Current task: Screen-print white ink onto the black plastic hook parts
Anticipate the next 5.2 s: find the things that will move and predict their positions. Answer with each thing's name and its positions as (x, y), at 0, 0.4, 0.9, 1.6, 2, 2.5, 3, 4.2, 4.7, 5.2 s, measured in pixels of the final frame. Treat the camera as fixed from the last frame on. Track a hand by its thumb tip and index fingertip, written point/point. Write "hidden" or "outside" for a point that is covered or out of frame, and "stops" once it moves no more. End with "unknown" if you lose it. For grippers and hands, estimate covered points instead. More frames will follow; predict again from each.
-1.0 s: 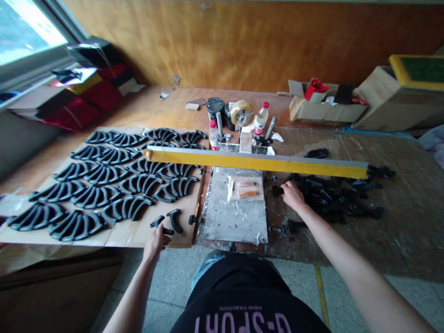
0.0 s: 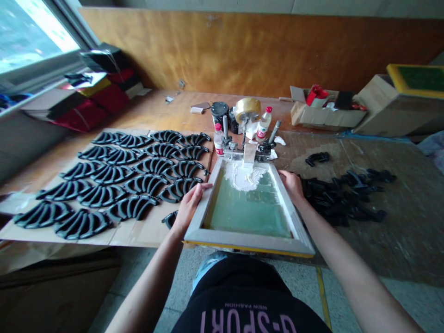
hinged printing screen with green mesh: (248, 202) (242, 205) (241, 205) (258, 159) (254, 157) stops
small ink-covered squeegee: (250, 153) (245, 170) (241, 191) (246, 143) stops
black plastic hook part: hidden hidden hidden (248, 189) (224, 202) (204, 198) (202, 182) (193, 195) (144, 231) (152, 228)
left hand: (203, 186)/(211, 186) (215, 202)/(213, 195) (215, 202)/(212, 196) (195, 152)/(207, 153) (226, 204)/(230, 210) (206, 211)/(208, 214) (207, 188)/(205, 184) (193, 190)/(194, 192) (150, 230)/(155, 228) (147, 236)/(145, 230)
right hand: (275, 176)/(272, 168) (247, 174)/(245, 174) (249, 192)/(242, 193) (267, 177)/(268, 170) (240, 207)/(235, 205) (284, 183)/(285, 179) (284, 184)/(285, 179) unknown

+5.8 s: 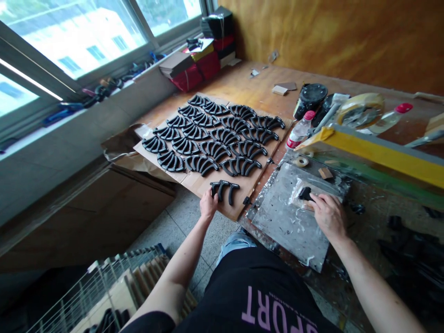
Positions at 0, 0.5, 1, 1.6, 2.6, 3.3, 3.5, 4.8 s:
hinged printing screen with green mesh: (378, 159) (378, 159) (325, 214) (301, 216) (356, 197) (345, 171) (345, 171) (365, 189)
small ink-covered squeegee: (370, 149) (370, 149) (370, 149) (322, 202) (361, 152) stops
black plastic hook part: (307, 194) hidden hidden hidden (318, 201) (226, 191) (213, 189) (217, 192)
black plastic hook part: hidden hidden hidden hidden hidden (414, 239) (413, 241) (312, 198)
left hand: (216, 194)/(212, 187) (231, 174)/(227, 168) (292, 166)/(296, 171) (277, 192)/(274, 184) (298, 143)/(304, 149) unknown
right hand: (312, 202)/(310, 195) (294, 204)/(296, 189) unknown

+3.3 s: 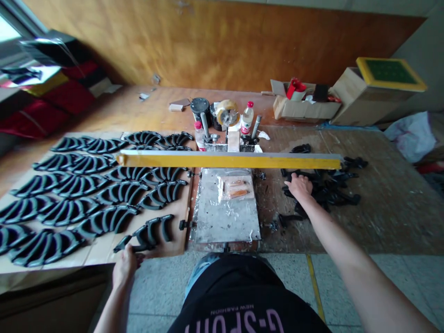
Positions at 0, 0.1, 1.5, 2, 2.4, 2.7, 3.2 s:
hinged printing screen with green mesh: (229, 159) (229, 159) (247, 165) (233, 204) (233, 204) (234, 205) (252, 163)
small ink-covered squeegee: (233, 141) (233, 141) (233, 141) (231, 166) (227, 185) (222, 184) (225, 145)
black plastic hook part: (149, 232) (130, 242) (126, 245) stops
black plastic hook part: (291, 178) (293, 178) (231, 188) hidden hidden hidden (235, 188)
right hand: (285, 181)/(289, 178) (292, 183)/(295, 177) (238, 199)/(233, 192) (234, 169)/(232, 164) (235, 188)/(232, 190) (228, 184)/(224, 180) (253, 171)/(253, 165)

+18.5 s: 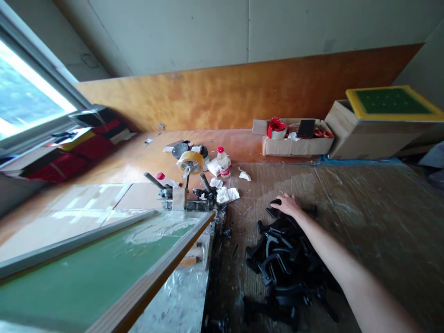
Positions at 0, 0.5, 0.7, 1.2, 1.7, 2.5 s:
hinged printing screen with green mesh: (104, 264) (104, 264) (104, 264) (104, 264) (104, 264) outside
black plastic hook part: (277, 203) (274, 212) (268, 222) (276, 249) (179, 250) hidden
right hand: (273, 205)/(277, 200) (279, 219)/(275, 215) (275, 228)/(273, 227) (272, 247)/(274, 233) (175, 253)/(171, 254) unknown

